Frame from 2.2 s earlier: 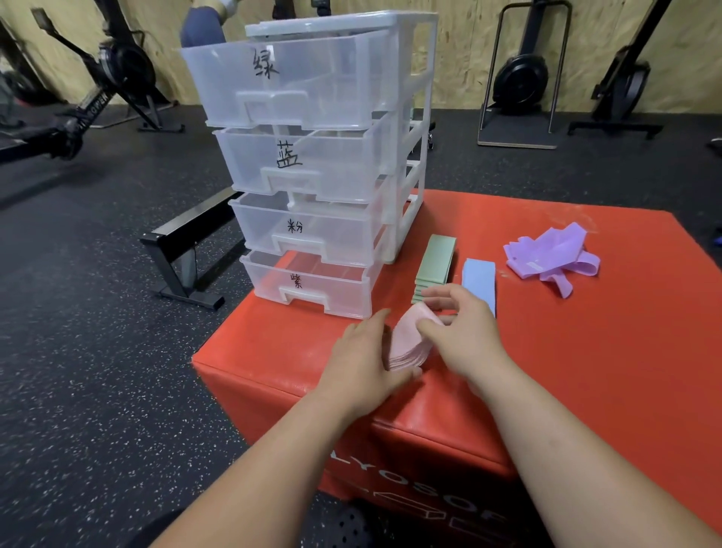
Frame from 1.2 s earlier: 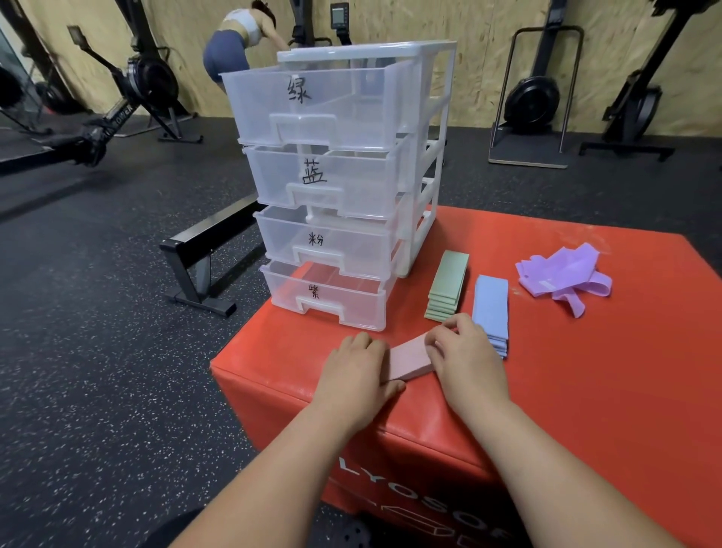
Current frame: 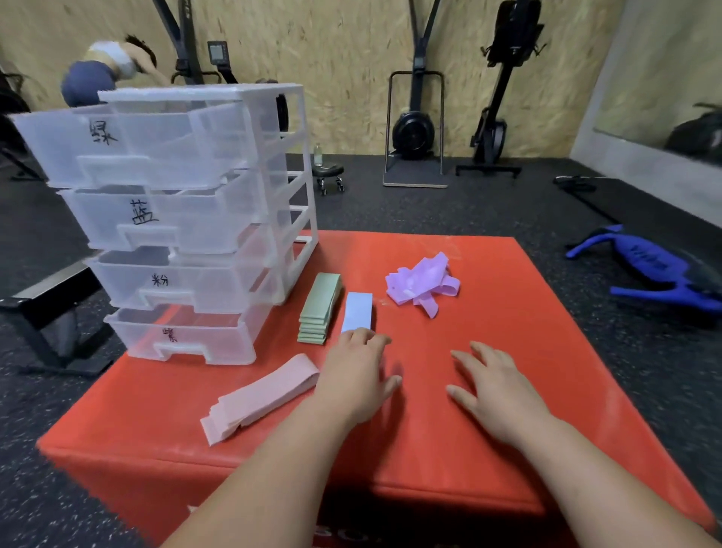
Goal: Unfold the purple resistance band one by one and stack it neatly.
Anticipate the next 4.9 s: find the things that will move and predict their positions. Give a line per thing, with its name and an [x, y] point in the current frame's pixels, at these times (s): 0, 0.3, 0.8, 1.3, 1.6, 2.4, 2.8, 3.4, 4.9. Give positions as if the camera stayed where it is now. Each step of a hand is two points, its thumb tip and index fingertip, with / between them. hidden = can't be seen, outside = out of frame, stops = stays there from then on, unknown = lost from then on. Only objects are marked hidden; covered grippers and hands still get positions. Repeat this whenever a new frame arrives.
purple resistance band: hidden hidden [418, 277] [424, 336] [448, 371] [461, 377] [470, 393] [503, 389] [488, 412]
left hand: [401, 373]/[390, 334] [403, 350]/[395, 321] [398, 347]/[395, 322] [413, 372]/[414, 348] [432, 404]/[433, 374] [464, 402]/[469, 369] [481, 395]/[478, 390] [454, 395]/[432, 386] [395, 392]/[393, 371]
right hand: [447, 386]/[453, 348] [408, 337]/[412, 309] [402, 319]/[409, 305] [457, 379]/[461, 359] [501, 429]/[500, 424] [502, 420]/[495, 400] [516, 407]/[511, 373] [556, 374]/[561, 351] [565, 424]/[562, 395]

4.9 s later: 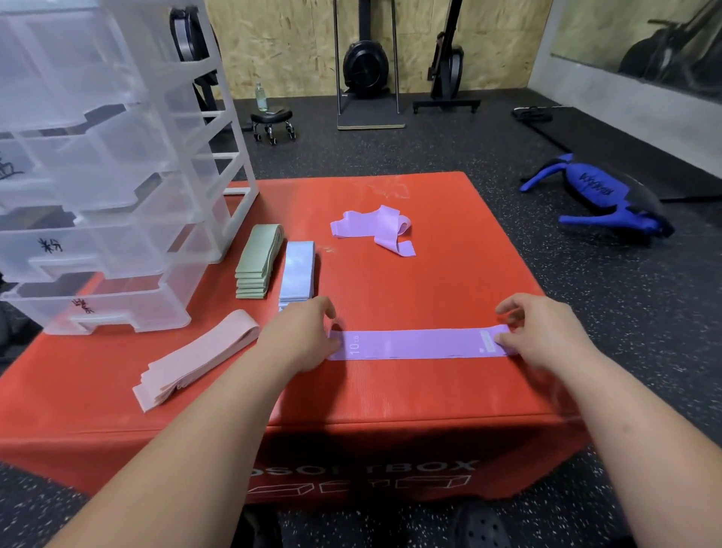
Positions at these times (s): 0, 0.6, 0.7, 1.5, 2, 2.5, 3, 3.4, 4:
purple resistance band: [390, 228] [390, 228] [390, 228] [392, 254] [391, 279] [387, 278] [388, 281] [409, 262] [441, 266]
left hand: [336, 336]/[334, 316] [355, 291]/[355, 278] [359, 289]/[360, 277] [394, 285]/[386, 260] [369, 263]/[369, 260] [364, 252]/[366, 256] [375, 258]/[375, 259] [404, 274]/[401, 272] [394, 271]/[388, 269]
right hand: [499, 345]/[497, 319] [396, 286]/[399, 261] [386, 280]/[391, 256] [412, 265]/[413, 249] [420, 246]/[408, 237] [384, 264]/[383, 256] [383, 272]/[377, 254] [413, 242]/[415, 233] [497, 250]/[504, 243]

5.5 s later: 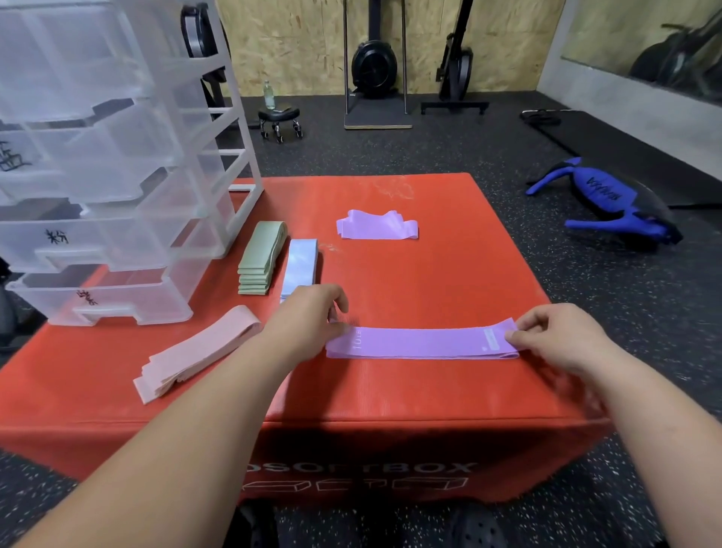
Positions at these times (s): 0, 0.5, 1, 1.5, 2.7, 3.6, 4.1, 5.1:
purple resistance band: [378, 227] [378, 227] [378, 227] [378, 227] [395, 261] [434, 281] [423, 283] [419, 270]
left hand: [345, 326]/[342, 313] [344, 325]/[343, 305] [337, 359]/[349, 321] [347, 306]/[351, 285] [375, 298]/[377, 282] [401, 284]/[399, 281] [403, 274]/[396, 280] [406, 254]/[406, 257]
right hand: [506, 339]/[518, 339] [507, 364]/[502, 318] [513, 369]/[496, 331] [430, 307]/[432, 283] [424, 282]/[417, 273] [481, 276]/[474, 267] [440, 270]/[440, 262] [423, 235]/[423, 232]

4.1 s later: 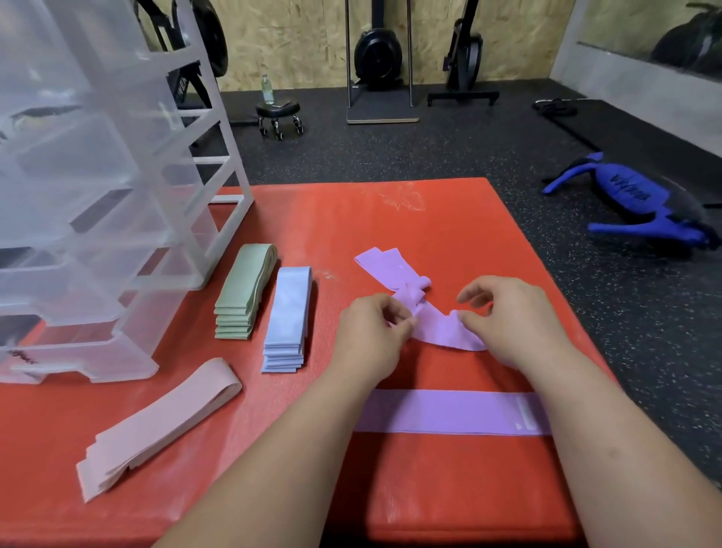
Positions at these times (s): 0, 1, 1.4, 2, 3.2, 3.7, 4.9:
purple resistance band: [438, 325] [434, 318] [429, 308] [455, 319] [447, 423] [445, 431] [440, 434]
left hand: [414, 317]/[405, 324] [418, 299]/[419, 302] [411, 330]/[398, 332] [389, 332]/[375, 331] [327, 385]/[331, 364] [323, 391]/[339, 371] [366, 413]/[368, 370]
right hand: [460, 314]/[461, 304] [440, 278]/[440, 274] [453, 287]/[449, 278] [515, 297]/[517, 286] [558, 388]/[556, 377] [549, 411]/[552, 392] [503, 420]/[494, 380]

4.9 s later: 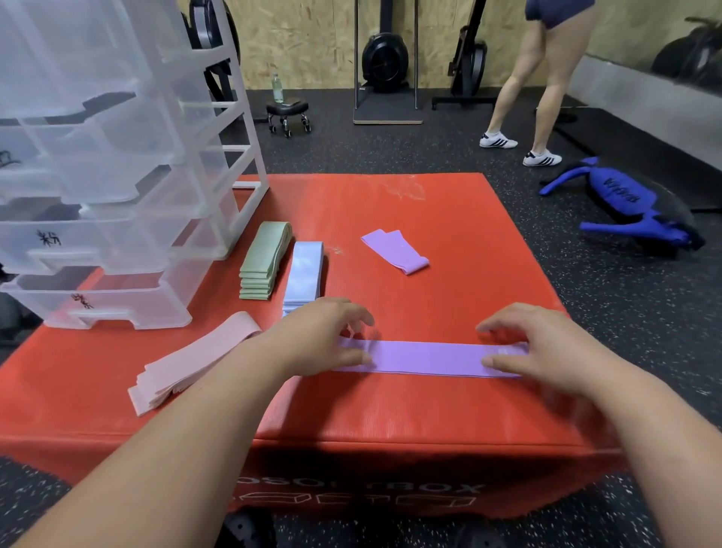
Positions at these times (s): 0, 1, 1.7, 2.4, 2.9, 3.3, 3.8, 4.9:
purple resistance band: [396, 251] [403, 260] [424, 271] [414, 273] [414, 261] [407, 282] [409, 284] [394, 263]
left hand: [370, 355]/[372, 323] [374, 287]/[377, 273] [398, 284]/[396, 268] [394, 268]/[397, 259] [395, 239]/[400, 246] [383, 268]/[387, 245] [401, 263]/[397, 241] [333, 214]/[334, 219]
right hand: [485, 363]/[479, 333] [422, 260]/[413, 249] [433, 266]/[437, 262] [412, 278]/[420, 260] [416, 261]/[408, 252] [416, 258]/[402, 231] [418, 256]/[416, 227] [417, 288]/[422, 278]

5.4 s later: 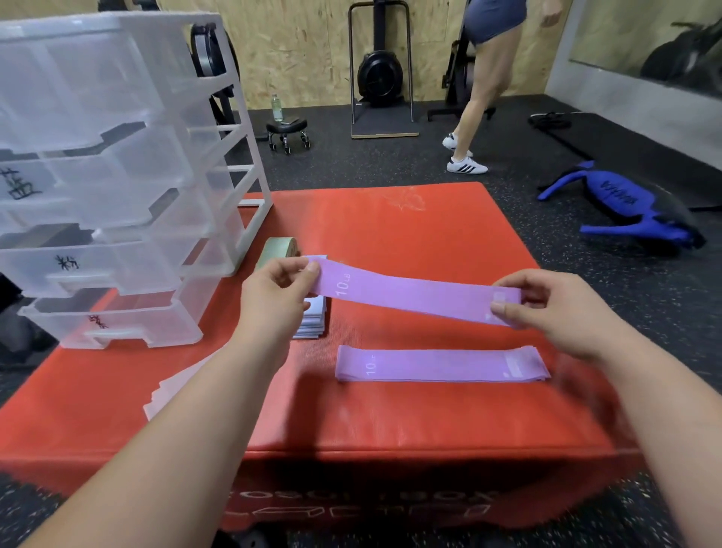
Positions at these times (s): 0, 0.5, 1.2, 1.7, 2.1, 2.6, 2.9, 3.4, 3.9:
purple resistance band: [415, 295] [432, 341] [443, 363] [452, 364] [450, 364] [447, 365] [457, 364] stops
left hand: [313, 265]/[313, 267] [333, 320]/[327, 328] [354, 340]/[348, 330] [387, 383]/[390, 336] [380, 379]/[388, 337] [380, 378]/[388, 336] [399, 379]/[402, 342] [397, 379]/[399, 348] [397, 382]/[399, 355]
right hand: [495, 312]/[495, 296] [517, 342]/[524, 321] [521, 361]/[524, 344] [509, 392]/[494, 347] [508, 387]/[497, 357] [516, 363]/[512, 341] [524, 362]/[532, 341] [521, 372]/[534, 352] [524, 365]/[529, 338]

